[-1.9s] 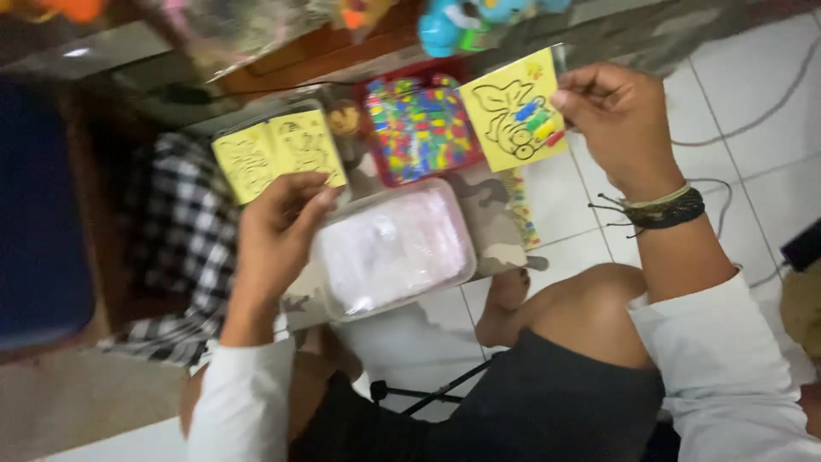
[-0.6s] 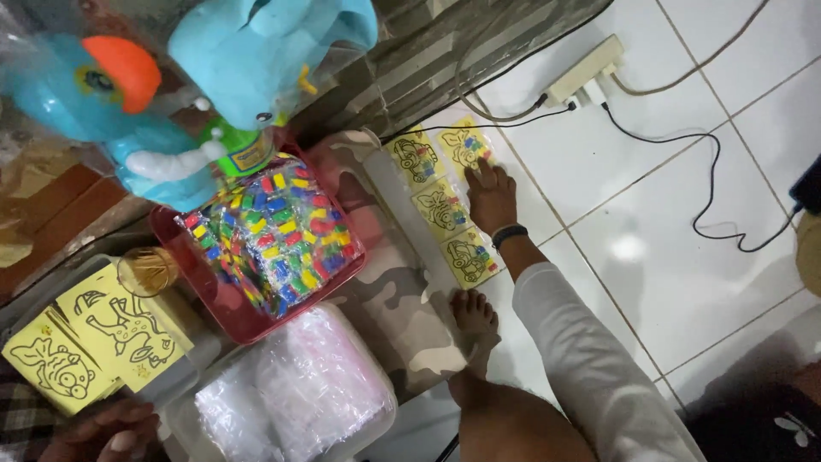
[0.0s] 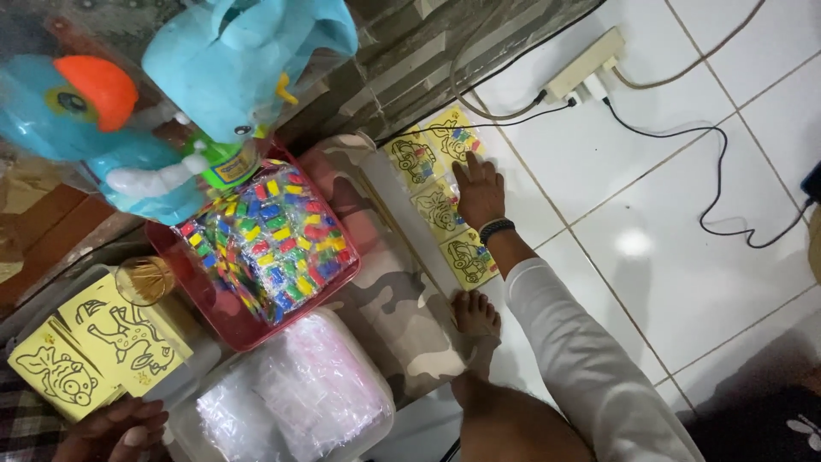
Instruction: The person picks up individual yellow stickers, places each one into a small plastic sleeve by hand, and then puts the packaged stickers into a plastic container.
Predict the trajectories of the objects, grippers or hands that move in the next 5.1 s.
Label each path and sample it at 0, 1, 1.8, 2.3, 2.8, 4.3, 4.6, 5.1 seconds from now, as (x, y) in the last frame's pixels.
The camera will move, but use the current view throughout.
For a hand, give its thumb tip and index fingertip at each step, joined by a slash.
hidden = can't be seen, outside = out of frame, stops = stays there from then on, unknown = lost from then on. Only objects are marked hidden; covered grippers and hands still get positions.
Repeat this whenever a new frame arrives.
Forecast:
yellow fish sticker in clear sleeve: (454, 137) (431, 159) stops
left hand: (140, 431)/(147, 405) outside outside outside outside outside outside outside
right hand: (468, 196)/(456, 165) (405, 238)/(388, 210) (310, 428)/(275, 392) outside outside outside outside (166, 391)/(126, 369)

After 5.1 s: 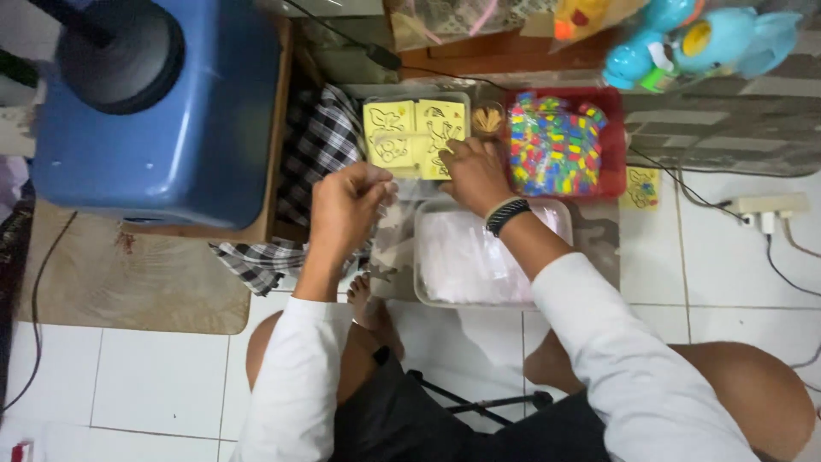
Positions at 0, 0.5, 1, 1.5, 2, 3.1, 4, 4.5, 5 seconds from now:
yellow deer sticker: (441, 136) (493, 149) (578, 170) (596, 172) (564, 194) (506, 249) (462, 216) (458, 213) (479, 220)
clear plastic sleeve: (400, 167) (397, 168) (456, 173) (516, 228) (518, 235) (505, 238) (462, 203) (460, 201) (481, 208)
strip of multicolored packets: hidden hidden hidden hidden hidden hidden hidden (563, 143) (547, 226)
left hand: (388, 190)/(393, 178) (388, 181)/(391, 168) (442, 189)/(445, 179) (510, 236)/(512, 226) (509, 239)/(514, 229) (510, 234)/(514, 217) (466, 193)/(465, 176) (460, 190)/(464, 172) (484, 200)/(485, 184)
right hand: (443, 188)/(439, 157) (455, 134)/(459, 137) (611, 174)/(626, 137) (636, 166)/(636, 160) (602, 178)/(596, 164) (527, 228)/(528, 203) (519, 169)/(533, 157) (563, 141)/(567, 140) (554, 221)/(548, 217)

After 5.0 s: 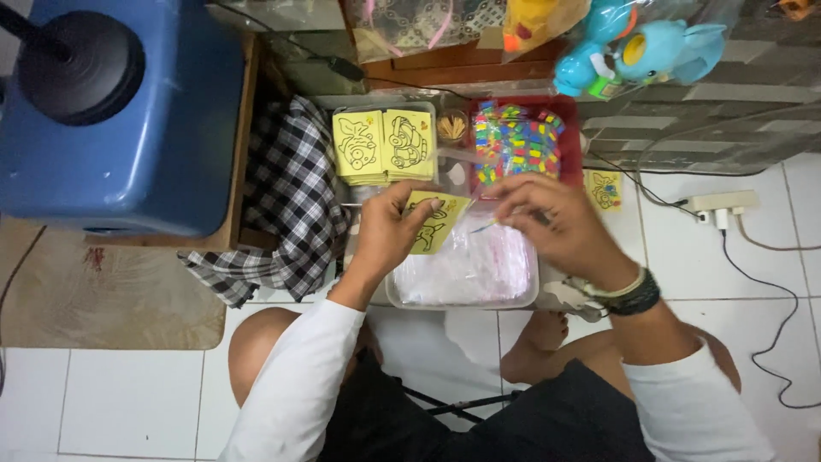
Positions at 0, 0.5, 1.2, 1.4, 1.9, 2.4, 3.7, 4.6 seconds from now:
yellow deer sticker: (434, 221) (452, 224) (455, 234) (455, 235) (449, 222) (363, 166) (425, 191) (465, 221)
clear plastic sleeve: (437, 209) (460, 213) (459, 224) (459, 225) (453, 215) (361, 149) (430, 182) (472, 211)
strip of multicolored packets: (494, 223) (505, 190) (469, 222) (466, 235) (456, 226) (382, 158) (434, 191) (472, 228)
thin wooden stick: hidden hidden hidden hidden hidden (462, 118) (512, 175) (482, 210)
left hand: (440, 202)/(440, 186) (452, 216)/(452, 204) (465, 223)/(470, 206) (464, 224)/(471, 207) (443, 227)/(448, 209) (367, 157)/(362, 146) (419, 197)/(425, 181) (460, 225)/(461, 213)
right hand: (499, 218)/(494, 215) (530, 187)/(524, 182) (478, 224)/(475, 196) (482, 215)/(472, 211) (491, 204)/(482, 196) (463, 121)/(460, 118) (519, 177)/(520, 172) (500, 201)/(488, 196)

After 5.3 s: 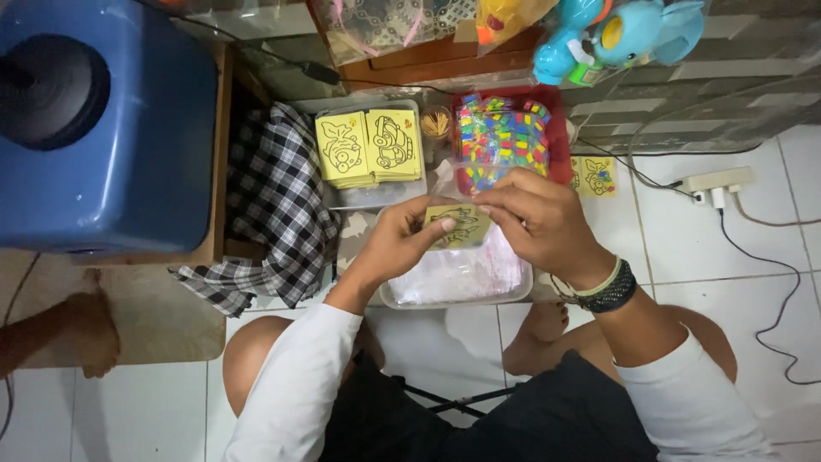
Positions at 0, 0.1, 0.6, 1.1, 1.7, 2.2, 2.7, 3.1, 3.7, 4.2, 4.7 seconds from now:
yellow deer sticker: (455, 226) (456, 224) (450, 224) (450, 225) (442, 223) (440, 218) (447, 221) (458, 207) (663, 180) (601, 227) (607, 218)
clear plastic sleeve: (457, 214) (458, 213) (451, 213) (451, 213) (442, 212) (440, 216) (447, 221) (458, 207) (663, 180) (601, 227) (607, 218)
strip of multicolored packets: (459, 235) (460, 236) (464, 242) (456, 252) (449, 248) (444, 235) (456, 246) (476, 235) (672, 211) (606, 245) hidden
left hand: (461, 223)/(468, 209) (459, 220)/(464, 214) (444, 202)/(452, 190) (435, 207)/(444, 174) (425, 205)/(430, 183) (423, 206)/(425, 195) (417, 209)/(420, 197) (422, 200)/(422, 182) (436, 195)/(431, 187) (413, 183)/(411, 178) (394, 188)/(393, 187)
right hand: (484, 202)/(473, 199) (484, 199)/(471, 195) (470, 199)/(464, 193) (472, 174)/(470, 209) (463, 204)/(459, 180) (467, 201)/(465, 193) (472, 193)/(473, 186) (485, 194)/(487, 183) (707, 171)/(709, 165) (630, 219)/(632, 212) (598, 242)/(604, 224)

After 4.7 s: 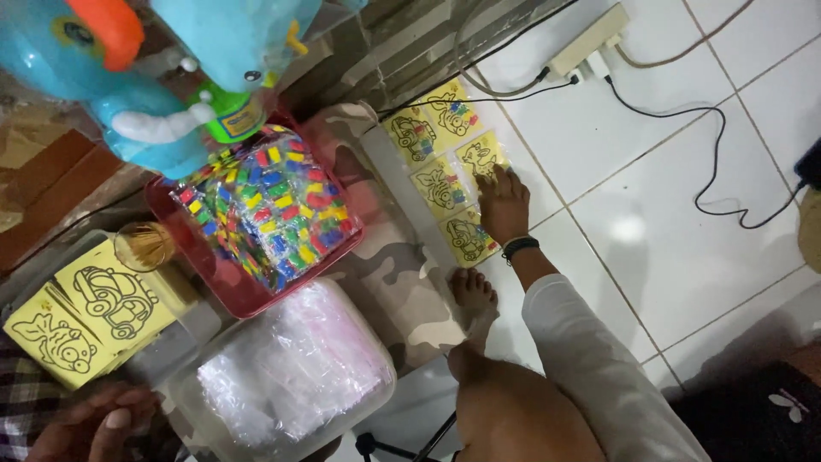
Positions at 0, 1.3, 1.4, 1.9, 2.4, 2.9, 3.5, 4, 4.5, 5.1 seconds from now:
clear plastic sleeve: hidden hidden hidden hidden hidden (258, 390) outside outside outside outside
left hand: (121, 408)/(131, 390) (124, 407)/(127, 391) (121, 414)/(120, 398) outside outside outside outside outside outside outside
right hand: (484, 199)/(480, 176) (451, 278)/(458, 238) (459, 282)/(458, 237) (472, 204)/(449, 184) (304, 387)/(285, 357) (276, 378)/(281, 374) outside/(205, 407) outside outside outside

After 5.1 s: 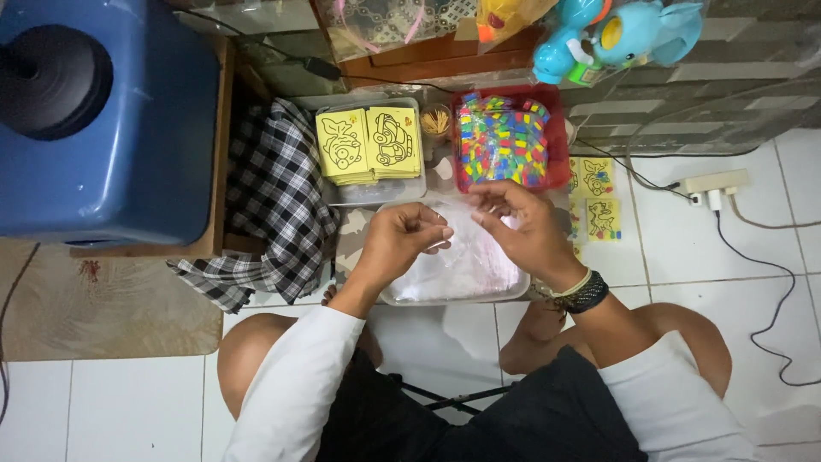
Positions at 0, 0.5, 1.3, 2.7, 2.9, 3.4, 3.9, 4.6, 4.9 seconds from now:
clear plastic sleeve: (455, 218) (454, 236) (325, 166) (425, 209) (438, 213) (451, 230) (453, 222) (445, 231) (431, 207)
yellow car sticker: (393, 139) (393, 139) (389, 141) (514, 145) (503, 153) (484, 182) (454, 221) (440, 244) (425, 222)
left hand: (450, 233)/(448, 224) (448, 249)/(450, 234) (323, 192)/(322, 179) (420, 209)/(420, 197) (436, 226)/(438, 213) (441, 235)/(446, 218) (446, 238)/(446, 230) (445, 236)/(445, 223) (421, 224)/(417, 209)
right hand: (471, 215)/(471, 187) (461, 236)/(461, 230) (393, 170)/(380, 148) (551, 144)/(560, 135) (543, 152)/(549, 144) (516, 161)/(510, 147) (470, 196)/(473, 182) (460, 209)/(459, 208) (472, 188)/(475, 186)

